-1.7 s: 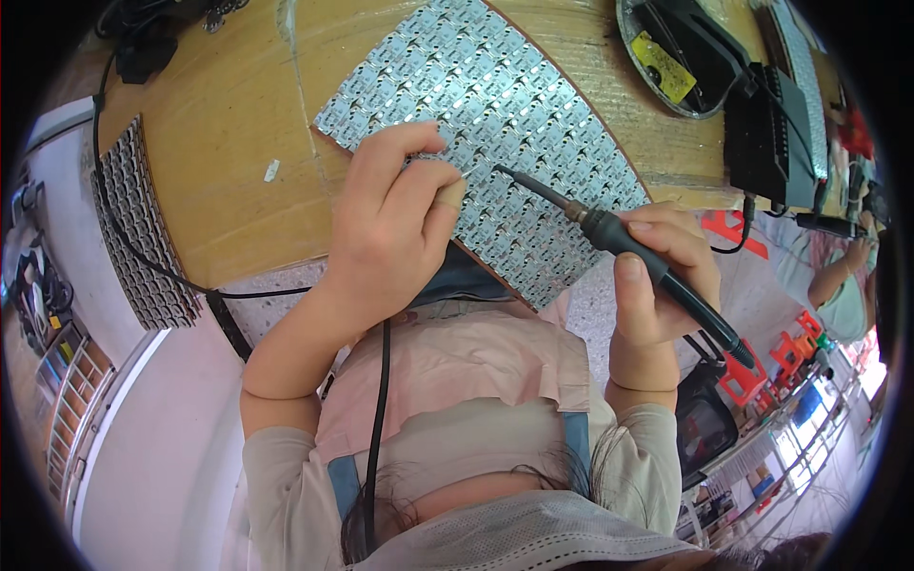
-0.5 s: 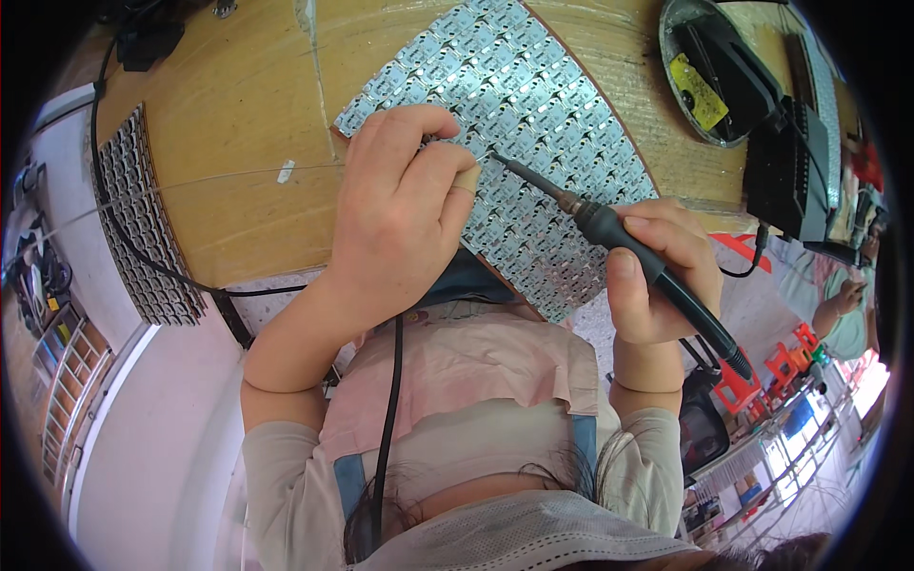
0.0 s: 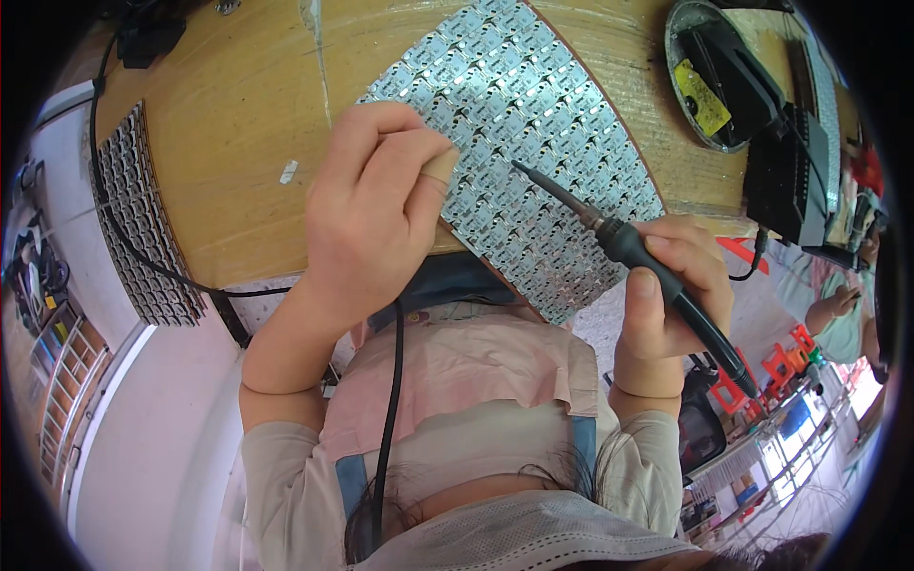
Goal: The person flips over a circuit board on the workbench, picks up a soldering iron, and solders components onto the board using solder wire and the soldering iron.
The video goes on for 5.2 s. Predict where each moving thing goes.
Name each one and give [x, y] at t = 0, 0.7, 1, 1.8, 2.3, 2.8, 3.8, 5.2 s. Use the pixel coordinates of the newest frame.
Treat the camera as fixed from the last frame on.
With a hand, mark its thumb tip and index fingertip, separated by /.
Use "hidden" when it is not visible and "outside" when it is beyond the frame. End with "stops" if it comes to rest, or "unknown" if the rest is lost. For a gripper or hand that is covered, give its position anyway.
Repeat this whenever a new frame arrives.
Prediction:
black soldering iron: [631, 248] [596, 216] [609, 216] [579, 191] [582, 170] [563, 166] [568, 149] [536, 106]
thin silver solder wire: [243, 154] [251, 167] [245, 161] [244, 154] [214, 142] [227, 128] [226, 116] [210, 89]
left hand: [443, 166]/[441, 153] [443, 153]/[446, 145] [429, 147]/[431, 139] [435, 133]/[433, 123] [404, 116]/[399, 108] [408, 119]/[406, 111] [405, 107]/[403, 97] [374, 83]/[365, 80]
right hand: [621, 262]/[654, 239] [588, 230]/[623, 205] [601, 234]/[637, 206] [575, 210]/[608, 179] [577, 192]/[614, 156] [559, 187]/[592, 150] [561, 169]/[596, 135] [529, 127]/[563, 89]

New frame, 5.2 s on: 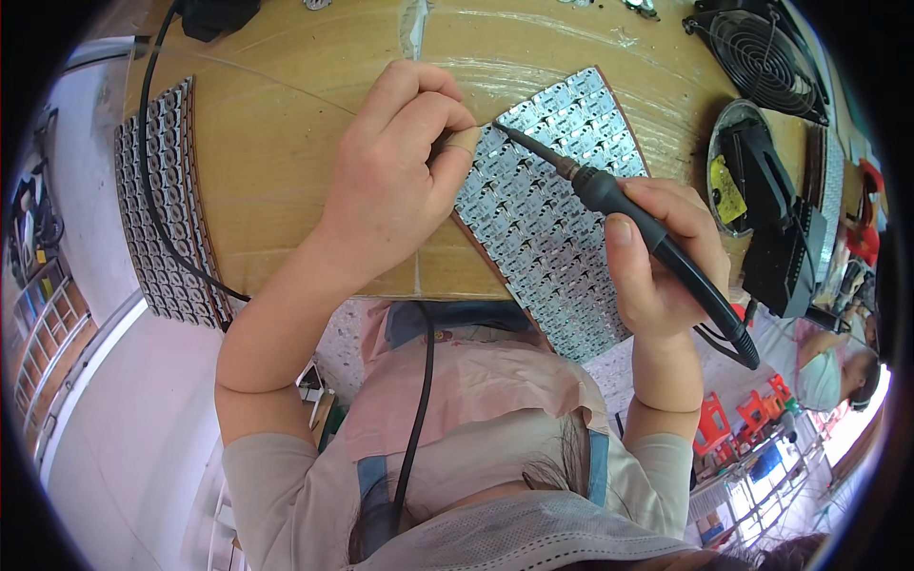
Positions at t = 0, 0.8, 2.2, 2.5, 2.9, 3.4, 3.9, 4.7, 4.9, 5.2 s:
black soldering iron: [611, 198] [655, 201] [657, 211] [647, 207] [660, 221] [644, 211] [659, 233] [662, 253] [657, 262] [649, 256]
thin silver solder wire: [293, 89] hidden [296, 89] [308, 102] [308, 83] [305, 132] [306, 118] [339, 114] [352, 113] [366, 118]
left hand: [464, 131]/[459, 128] [502, 267]/[503, 264] [492, 121]/[490, 116] [502, 131]/[503, 124] [493, 126]/[498, 121] [498, 131]/[503, 123] [500, 136]/[508, 127] [521, 152]/[531, 144] [536, 168]/[546, 161] [536, 170]/[546, 163]
right hand: [601, 214]/[636, 190] [651, 219]/[683, 199] [650, 224]/[683, 205] [638, 219]/[671, 202] [648, 232]/[682, 216] [632, 221]/[668, 206] [648, 247]/[681, 231] [652, 261]/[683, 246] [646, 270]/[678, 256] [635, 267]/[670, 250]

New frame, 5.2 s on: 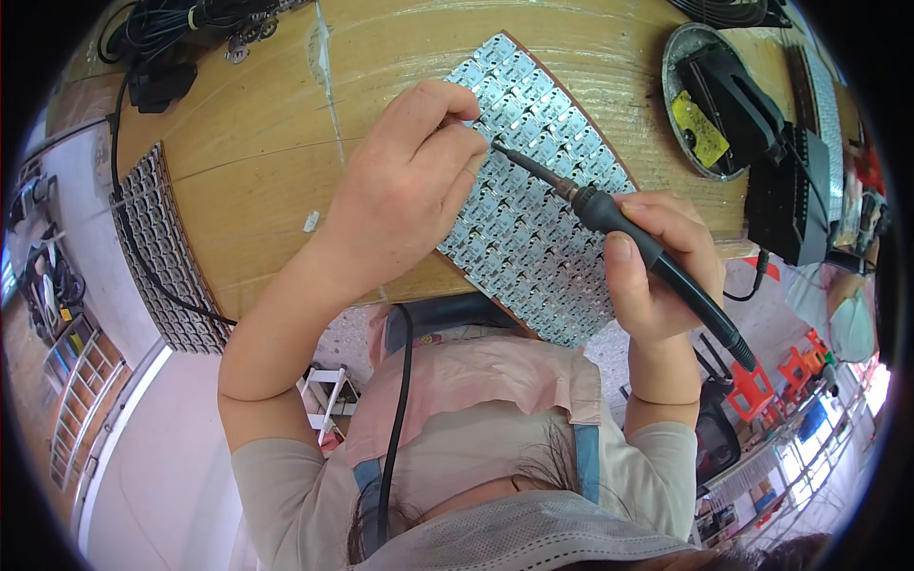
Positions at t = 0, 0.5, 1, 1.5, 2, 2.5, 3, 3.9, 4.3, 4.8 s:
black soldering iron: [610, 218] [755, 319] [658, 258] [625, 236] [667, 251] [732, 197] [729, 208] [637, 266] [633, 261] [623, 267]
thin silver solder wire: [293, 148] [244, 169] [282, 155] [282, 153] [273, 204] [305, 205] [267, 216] [296, 200] stops
left hand: [473, 153]/[476, 144] [432, 165]/[440, 157] [484, 171]/[482, 170] [482, 179]/[481, 176] [470, 198]/[477, 200] [501, 257]/[502, 255] [470, 216]/[471, 208] [492, 193]/[495, 190] [492, 195]/[495, 192] [495, 193]/[501, 187]
right hand: [597, 233]/[633, 207] [748, 348]/[772, 337] [653, 270]/[681, 248] [615, 246]/[646, 226] [661, 266]/[692, 244] [722, 207]/[745, 204] [720, 218]/[744, 211] [624, 275]/[657, 255] [624, 271]/[655, 252] [617, 285]/[645, 257]

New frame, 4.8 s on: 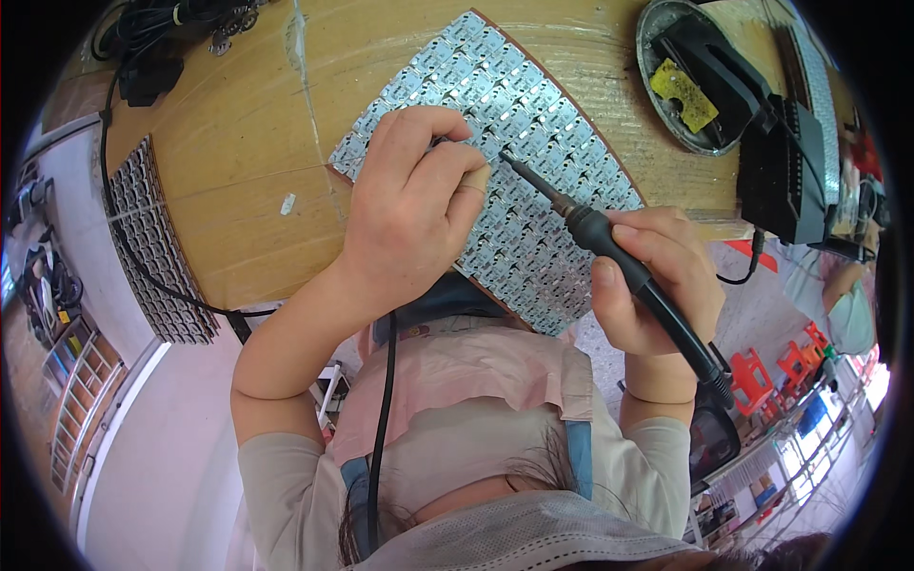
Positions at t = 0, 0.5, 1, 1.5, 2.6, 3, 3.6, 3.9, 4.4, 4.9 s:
black soldering iron: [604, 238] [630, 256] [622, 258] [641, 275] [635, 273] [649, 294] [639, 290] [656, 311] [648, 304] [657, 325]
thin silver solder wire: [271, 186] [286, 183] [292, 197] [308, 190] [312, 202] [315, 199] [326, 193] [337, 204] [351, 213] [358, 227]
left hand: [470, 170]/[474, 162] [490, 184]/[495, 178] [492, 184]/[498, 178] [500, 198]/[513, 196] [498, 197]/[511, 191] [499, 203]/[512, 197] [523, 210]/[537, 204] [525, 233]/[540, 225] [527, 227]/[544, 222] [542, 242]/[561, 239]
right hand: [598, 258]/[628, 227] [625, 268]/[655, 247] [617, 270]/[644, 249] [637, 285]/[663, 268] [625, 287]/[654, 264] [642, 302]/[669, 286] [632, 299]/[659, 285] [653, 319]/[675, 306] [639, 312]/[664, 299] [653, 334]/[675, 322]

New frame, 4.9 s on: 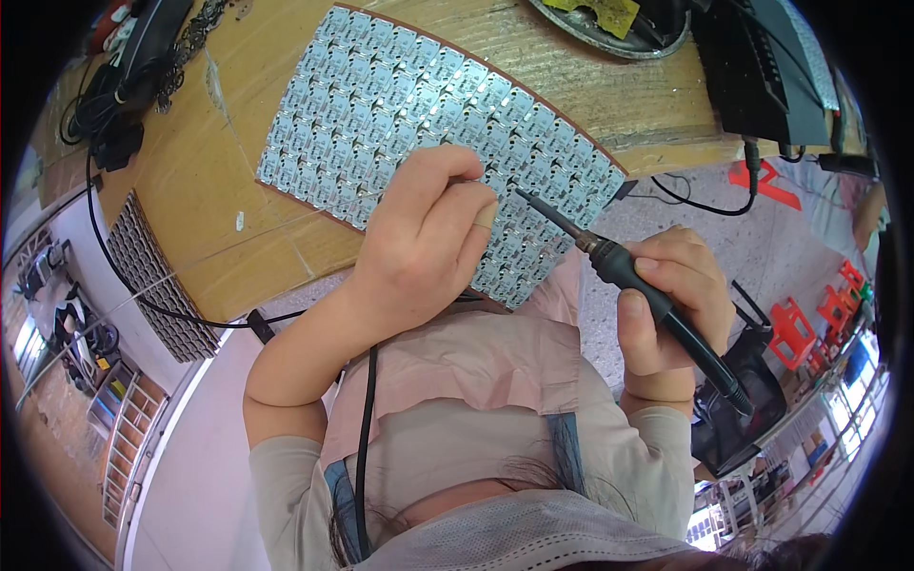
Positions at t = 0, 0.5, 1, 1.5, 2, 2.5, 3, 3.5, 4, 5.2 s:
black soldering iron: [624, 273] [614, 269] [636, 288] [635, 288] [556, 201] [625, 279] [614, 276] [635, 297] [627, 295] [638, 290]
thin silver solder wire: [278, 228] [286, 226] [300, 234] [239, 233] [273, 267] [287, 245] [292, 241] [297, 238] [301, 239] [311, 247]
silver circuit board panel on brown backing: [430, 143] [430, 143] [430, 143] [430, 143] [418, 147] [405, 143] stops
left hand: [477, 203]/[487, 194] [485, 204]/[492, 192] [513, 213]/[521, 205] [486, 224]/[499, 213] [458, 277]/[458, 264] [470, 213]/[477, 208] unknown
right hand: [622, 285]/[646, 266] [607, 275]/[635, 260] [630, 296]/[657, 278] [623, 297]/[651, 281] [541, 231]/[580, 194] [627, 285]/[652, 265] [612, 284]/[638, 265] [629, 308]/[656, 290] [622, 309]/[649, 291] [631, 306]/[657, 285]

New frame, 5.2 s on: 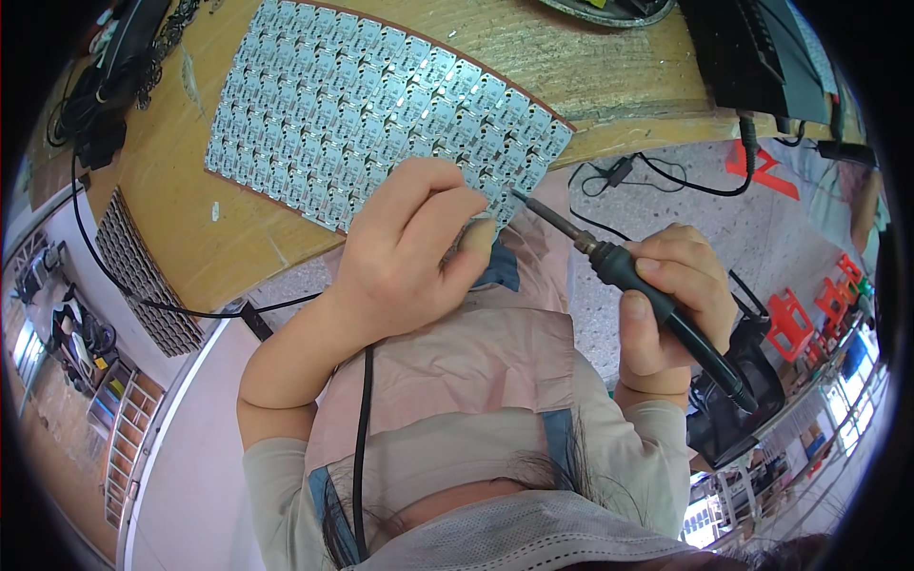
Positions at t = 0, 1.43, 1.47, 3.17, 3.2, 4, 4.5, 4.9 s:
black soldering iron: [624, 273] [657, 251] [654, 248] [625, 211] [619, 206] [606, 190] [569, 162] [577, 164]
thin silver solder wire: [278, 233] [201, 209] [200, 207] [196, 183] [194, 182] [198, 181] [195, 169] [184, 166]
left hand: [475, 216]/[480, 207] [479, 165]/[486, 158] [477, 164]/[484, 157] [418, 137]/[416, 125] [416, 136]/[414, 124] [409, 131]/[406, 118] [413, 124]/[412, 111] [390, 113]/[384, 102]
right hand: [617, 289]/[645, 267] [651, 255]/[680, 238] [650, 253]/[679, 236] [619, 223]/[657, 199] [616, 221]/[655, 196] [605, 208]/[641, 178] [563, 174]/[599, 141] [573, 180]/[616, 146]

